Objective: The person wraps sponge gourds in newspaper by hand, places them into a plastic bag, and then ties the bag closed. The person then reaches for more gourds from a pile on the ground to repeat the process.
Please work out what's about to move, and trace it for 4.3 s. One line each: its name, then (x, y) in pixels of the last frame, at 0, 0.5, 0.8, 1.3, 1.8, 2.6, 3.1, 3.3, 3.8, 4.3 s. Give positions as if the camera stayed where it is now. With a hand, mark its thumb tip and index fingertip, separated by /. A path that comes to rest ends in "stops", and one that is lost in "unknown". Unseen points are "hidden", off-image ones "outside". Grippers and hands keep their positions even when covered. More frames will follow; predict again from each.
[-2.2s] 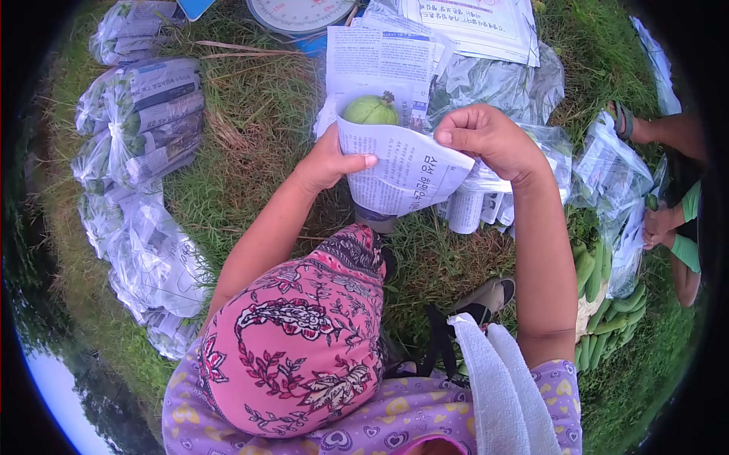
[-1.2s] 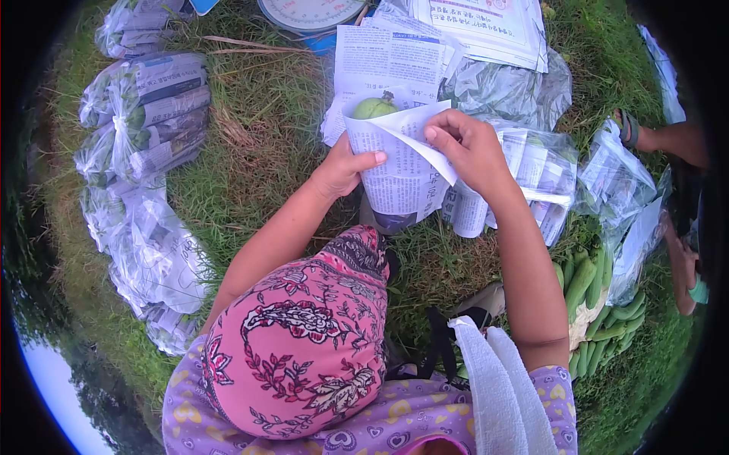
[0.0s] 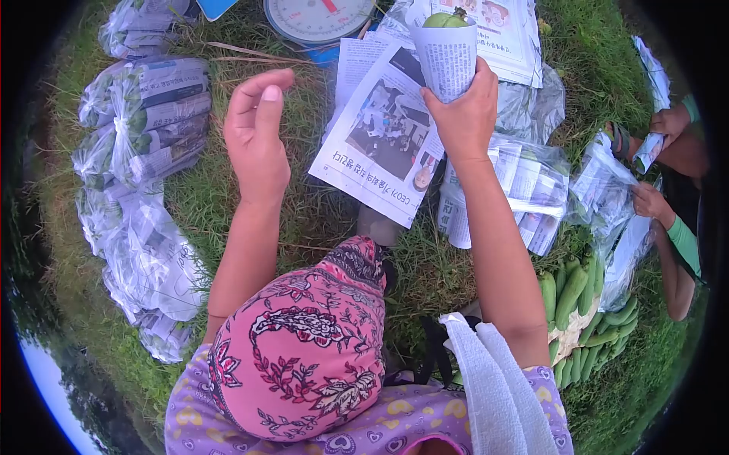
green sponge gourd: (448, 63) (357, 98) (400, 116) (532, 249) (493, 250) (496, 210) (498, 208) (498, 209) (498, 209) (500, 198)
newspaper sheet with dense text and headline: (448, 66) (357, 98) (401, 119) (531, 251) (492, 253) (497, 213) (498, 213) (499, 214) (499, 214) (502, 202)
left hand: (282, 90)/(284, 66) (361, 111)/(371, 83) (413, 129)/(428, 97) (505, 234)/(513, 191) (499, 205)/(499, 198) (495, 225)/(500, 220) (490, 221)/(495, 216) (490, 230)/(495, 220) stops
right hand: (427, 91)/(474, 57) (359, 144)/(389, 84) (400, 173)/(440, 117) (507, 265)/(529, 243) (480, 267)/(493, 253) (493, 221)/(501, 206) (520, 215)/(532, 184) (533, 209)/(533, 184) (508, 249)/(512, 229) (484, 235)/(511, 222)

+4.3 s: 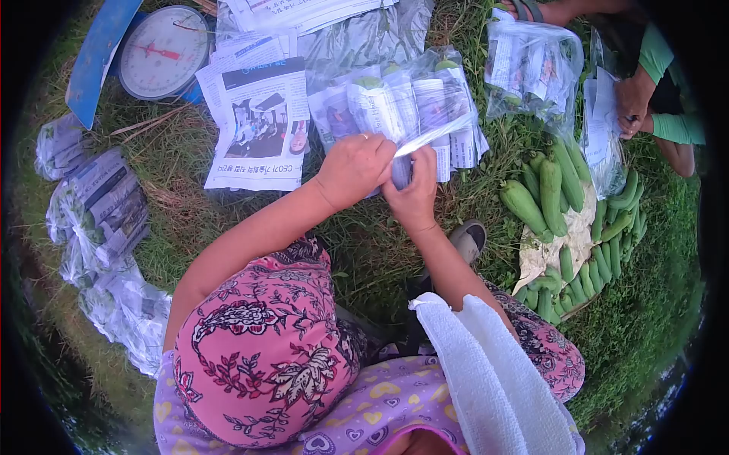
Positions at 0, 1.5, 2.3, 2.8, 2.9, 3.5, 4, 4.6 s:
green sponge gourd: hidden (570, 291) (570, 291) (570, 291) (570, 291) (596, 247) (318, 82) (280, 134)
left hand: (388, 163)/(384, 153) (173, 118)/(175, 82) (355, 218)/(362, 183) (378, 218)/(381, 190) (373, 209)/(378, 182) (239, 162)/(241, 125) (226, 193)/(226, 172) (221, 167)/(219, 162)
right hand: (387, 172)/(407, 145) (558, 356)/(557, 352) (574, 285)/(574, 281) (577, 286)/(579, 281) (578, 290)/(579, 287) (625, 284)/(628, 275) (376, 80)/(361, 66) (293, 123)/(292, 131)

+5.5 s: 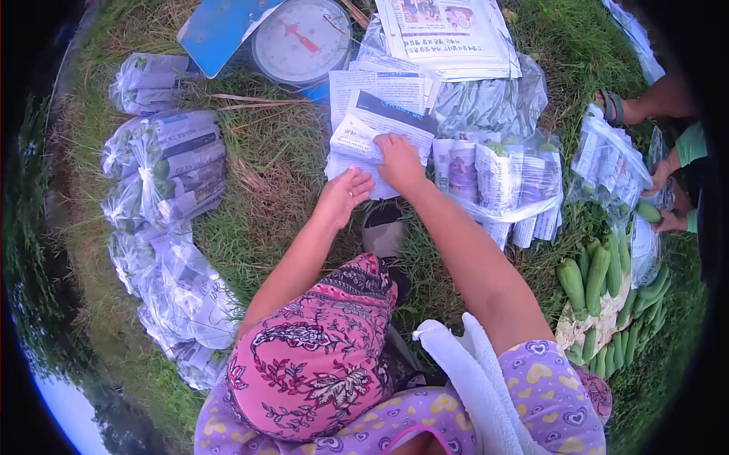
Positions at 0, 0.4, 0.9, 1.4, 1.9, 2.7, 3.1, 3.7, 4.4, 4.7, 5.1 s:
green sponge gourd: (382, 142) (387, 182) (509, 216) (500, 237) hidden hidden hidden hidden hidden hidden hidden
newspaper sheet with dark photo and CEO headline: (383, 134) (394, 185) (530, 238) (523, 251) (539, 221) hidden hidden hidden hidden hidden hidden
pale green ridged sponge gourd: (601, 364) (601, 364) (601, 364) (601, 364) (601, 364) (601, 364) (601, 364) (601, 367) (638, 349) (654, 333) (620, 198)
clear plastic bag of wrapped gourds: (498, 182) (498, 182) (498, 182) (504, 175) (512, 186) (502, 183) stops
left hand: (351, 165)/(361, 171) (386, 168)/(393, 157) (536, 237)/(532, 210) (526, 219)/(531, 212) (510, 238)/(533, 228) (471, 211)/(500, 182) (493, 234)/(513, 204) (532, 242)/(547, 214) (553, 279)/(571, 253) (593, 327)/(611, 294) (581, 266)/(578, 215)
right hand: (382, 163)/(379, 145) (398, 203)/(400, 184) (499, 271)/(534, 239) (510, 266)/(527, 246) (560, 292)/(567, 264) (583, 398)/(582, 395) (596, 363)/(600, 360) (602, 358)/(604, 355) (639, 381)/(643, 370) (682, 348)/(685, 324) (680, 198)/(651, 138)

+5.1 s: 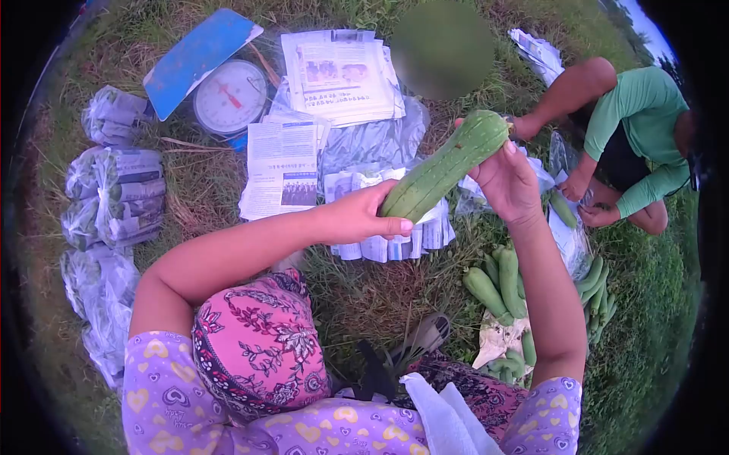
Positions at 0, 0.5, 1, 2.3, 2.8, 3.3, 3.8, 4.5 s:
pale green ridged sponge gourd: (444, 168) (289, 161) (278, 186) (280, 183) (283, 179) (281, 181) (272, 196) (444, 255)
newspaper sheet with text columns: (281, 168) (281, 168) (281, 168) (282, 167) (283, 163) (284, 177) (275, 191) (444, 255)
left hand: (413, 226)/(420, 197) (271, 224)/(274, 205) (254, 221)/(257, 211) (257, 204)/(257, 199) (261, 174)/(259, 170) (264, 188)/(272, 190) (266, 176)/(276, 170) (423, 232)/(423, 214)
right hand: (508, 143)/(475, 115) (285, 169)/(291, 152) (281, 199)/(275, 178) (284, 209)/(290, 202) (277, 191)/(274, 187) (277, 185)/(273, 176) (270, 192)/(272, 185) (437, 273)/(456, 253)

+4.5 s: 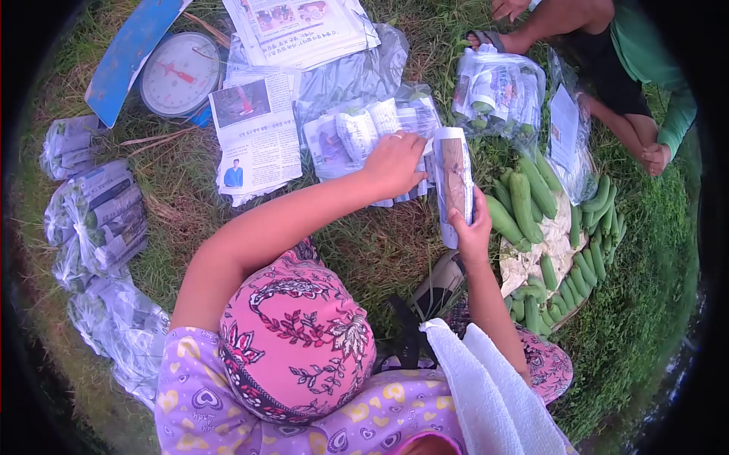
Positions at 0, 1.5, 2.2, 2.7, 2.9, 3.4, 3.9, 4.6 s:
green sponge gourd: hidden (561, 305) (561, 305) (561, 305) (562, 304) (570, 314) (561, 175) (255, 152)
left hand: (427, 166)/(422, 145) (385, 182)/(411, 165) (418, 192)/(430, 174) (419, 208)/(426, 188) (418, 203)/(425, 183) (280, 141)/(287, 112) (234, 203)/(237, 176) (235, 197)/(236, 177)
right hand: (450, 210)/(467, 184) (580, 334)/(577, 331) (551, 292)/(551, 290) (546, 307)/(554, 303) (548, 305)/(555, 304) (571, 332)/(573, 330) (605, 177)/(589, 161) (252, 160)/(239, 144)

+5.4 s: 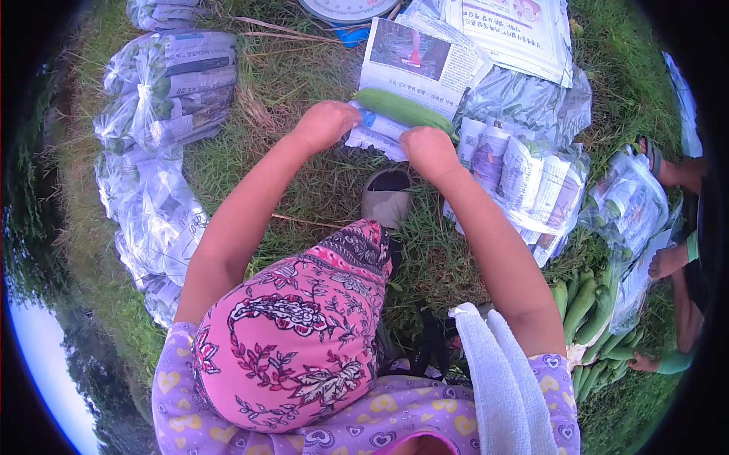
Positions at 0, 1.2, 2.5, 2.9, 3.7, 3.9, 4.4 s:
green sponge gourd: (407, 114) (405, 109) (513, 153) (615, 275) (559, 256) (565, 258) (571, 230)
newspaper sheet with red photo and blue portrait: (412, 82) (408, 83) (506, 145) (612, 270) (556, 253) (561, 254) (568, 226)
clear plastic bag of wrapped gourds: (522, 185) (522, 185) (522, 185) (527, 189) (503, 161) (513, 166) (518, 155)
left hand: (354, 124)/(359, 120) (371, 93)/(367, 86) (541, 156)/(537, 136) (584, 273)/(588, 245) (584, 226)/(582, 211) (587, 240)/(588, 229) (583, 249)/(589, 244)
right hand: (406, 146)/(411, 147) (389, 134)/(392, 126) (510, 225)/(541, 199) (602, 309)/(614, 293) (547, 293)/(565, 279) (552, 291)/(576, 281) (567, 257)/(582, 248)

